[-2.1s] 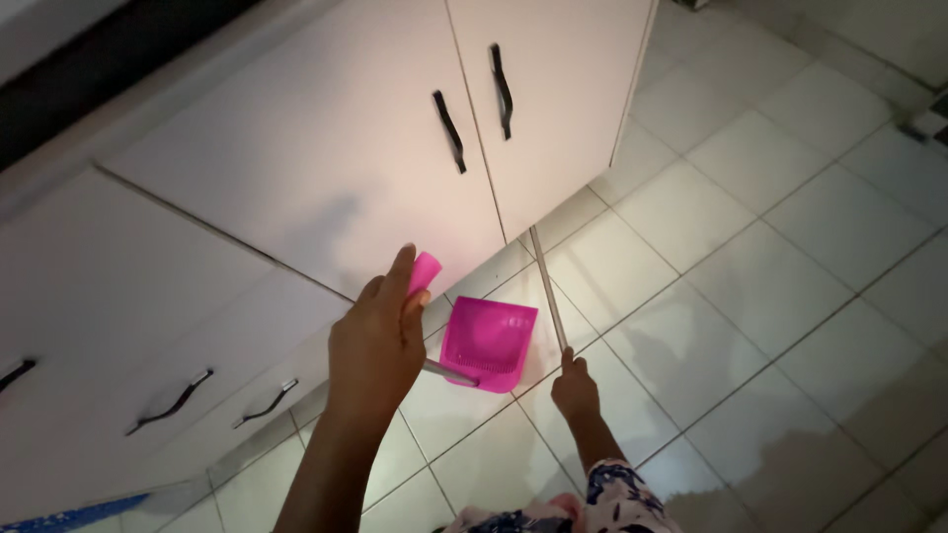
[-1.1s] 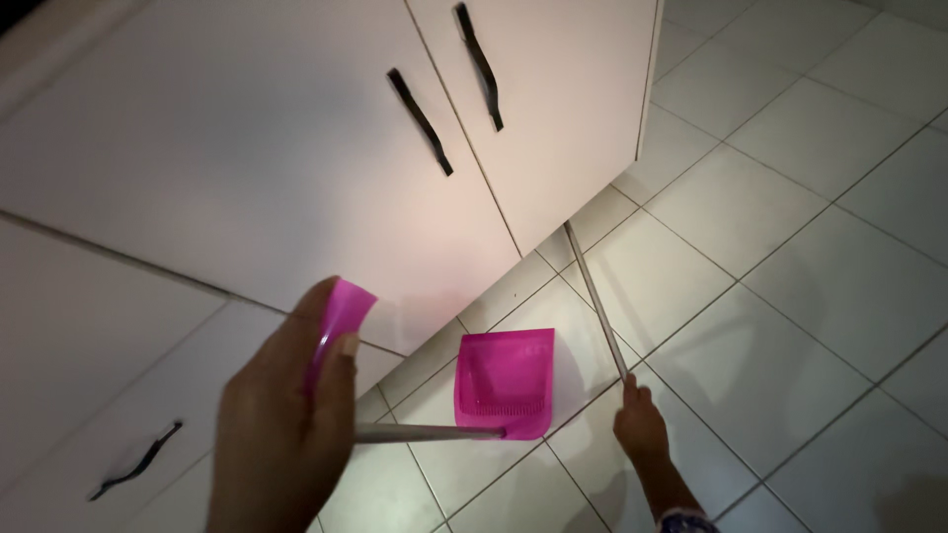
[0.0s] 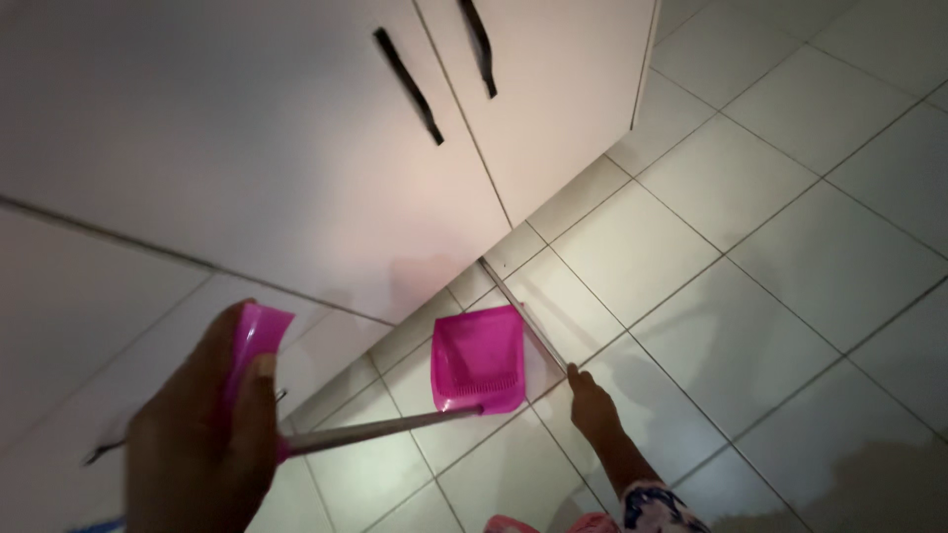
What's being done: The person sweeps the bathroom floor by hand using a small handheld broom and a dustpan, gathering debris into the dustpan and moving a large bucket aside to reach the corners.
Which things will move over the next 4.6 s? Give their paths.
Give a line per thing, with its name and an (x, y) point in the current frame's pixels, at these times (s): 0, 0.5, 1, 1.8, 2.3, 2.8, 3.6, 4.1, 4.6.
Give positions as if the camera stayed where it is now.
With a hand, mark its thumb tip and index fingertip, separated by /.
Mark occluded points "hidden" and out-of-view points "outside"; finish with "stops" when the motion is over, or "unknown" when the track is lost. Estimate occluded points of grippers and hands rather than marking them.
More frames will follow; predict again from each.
pink long-handled dustpan: (478, 361) (370, 449) (347, 455) (337, 443) (335, 441) (337, 442) (337, 444) (351, 439) (354, 442)
purple broom with metal handle: (521, 314) (553, 344) (579, 364) (488, 437) (487, 439) (486, 448) (621, 326) (548, 368) (553, 371)
left hand: (269, 362)/(256, 307) (210, 456)/(202, 397) (262, 451)/(268, 405) (255, 463)/(269, 411) (242, 487)/(262, 434) (239, 492)/(259, 438) (246, 493)/(268, 439) (277, 471)/(303, 420) (286, 480)/(313, 429)
right hand: (582, 396)/(574, 364) outside/(647, 488) (624, 518)/(629, 491) outside outside outside (662, 431)/(648, 453) (578, 487)/(586, 486) (583, 517)/(575, 524)

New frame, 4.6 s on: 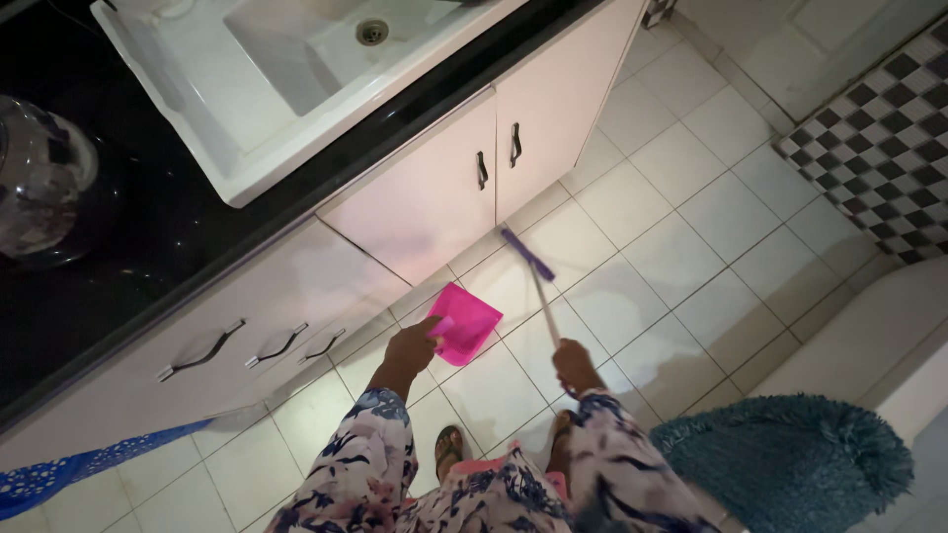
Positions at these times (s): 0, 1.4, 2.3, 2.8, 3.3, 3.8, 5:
pink long-handled dustpan: (464, 323) (479, 350) (472, 358) (437, 391) (441, 395) (456, 397) (476, 397)
purple broom with metal handle: (542, 296) (655, 314) (531, 364) (521, 374) (500, 412) (577, 395) (538, 412)
left hand: (435, 340)/(441, 319) (421, 377)/(427, 354) (436, 384)/(445, 360) (412, 403)/(420, 379) (407, 413)/(417, 389) (401, 422)/(411, 396) (427, 427)/(434, 402)
right hand: (556, 356)/(552, 360) (657, 366)/(661, 374) (538, 429)/(539, 430) (516, 445)/(519, 443) (498, 492)/(503, 485) (569, 476)/(573, 476) (542, 493)/(540, 488)

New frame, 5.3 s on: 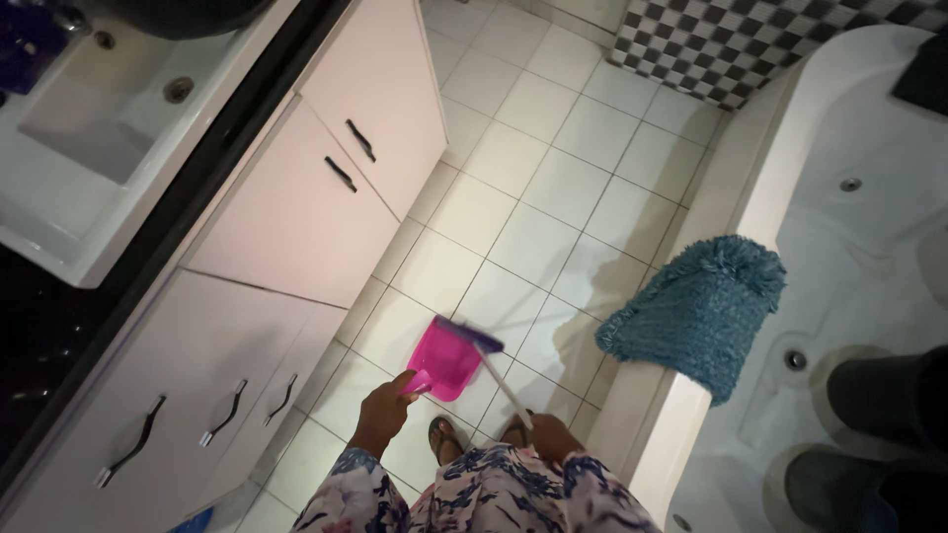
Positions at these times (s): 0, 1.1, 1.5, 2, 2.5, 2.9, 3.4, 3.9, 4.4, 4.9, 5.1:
pink long-handled dustpan: (443, 361) (452, 352) (446, 358) (436, 382) (429, 383) (429, 387) (428, 385) (439, 385) (439, 380) (431, 405) (426, 412)
purple broom with metal handle: (496, 376) (655, 254) (593, 332) (494, 393) (478, 405) (471, 407) (467, 419) (568, 348) (571, 393) (482, 450) (520, 460)
left hand: (415, 396)/(412, 371) (399, 398)/(404, 374) (409, 389)/(412, 366) (416, 395)/(419, 370) (406, 401)/(409, 374) (407, 400)/(412, 373) (400, 401)/(407, 375) (394, 412)/(403, 385) (401, 410)/(410, 382) (396, 429)/(409, 404) (393, 435)/(406, 409)
right hand: (531, 439)/(529, 431) (604, 316)/(604, 323) (561, 391)/(558, 389) (500, 461)/(498, 458) (483, 469)/(480, 463) (476, 466)/(473, 461) (478, 483)/(479, 469) (544, 415)/(552, 401) (533, 463)/(541, 453) (479, 528)/(475, 527) (484, 522)/(480, 517)

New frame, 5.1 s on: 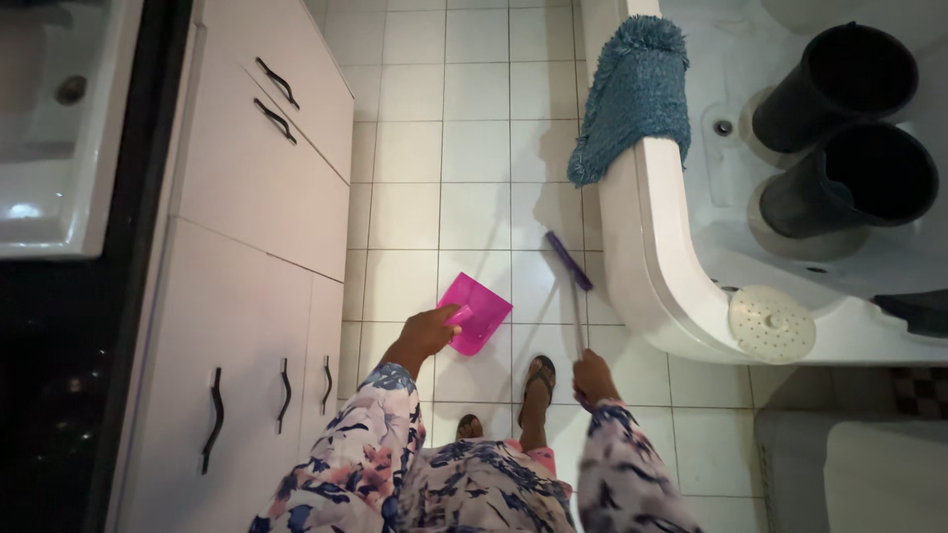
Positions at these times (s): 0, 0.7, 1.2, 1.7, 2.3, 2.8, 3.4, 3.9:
pink long-handled dustpan: (474, 314) (467, 323) (465, 318) (437, 349) (438, 369) (443, 379) (445, 387) (443, 397)
purple broom with metal handle: (576, 301) (509, 340) (521, 329) (522, 237) (494, 339) (491, 364) (518, 365) (545, 381)
left hand: (459, 332)/(458, 309) (460, 331)/(458, 307) (459, 339)/(455, 316) (428, 383)/(415, 362) (436, 403)/(418, 385) (440, 404)/(422, 387) (436, 416)/(411, 399) (557, 380)/(557, 386)
right hand: (573, 365)/(567, 364) (546, 397)/(535, 393) (568, 378)/(564, 383) (545, 276)/(542, 280) (553, 347)/(550, 354) (548, 373)/(543, 374) (597, 395)/(588, 387) (668, 415)/(653, 403)

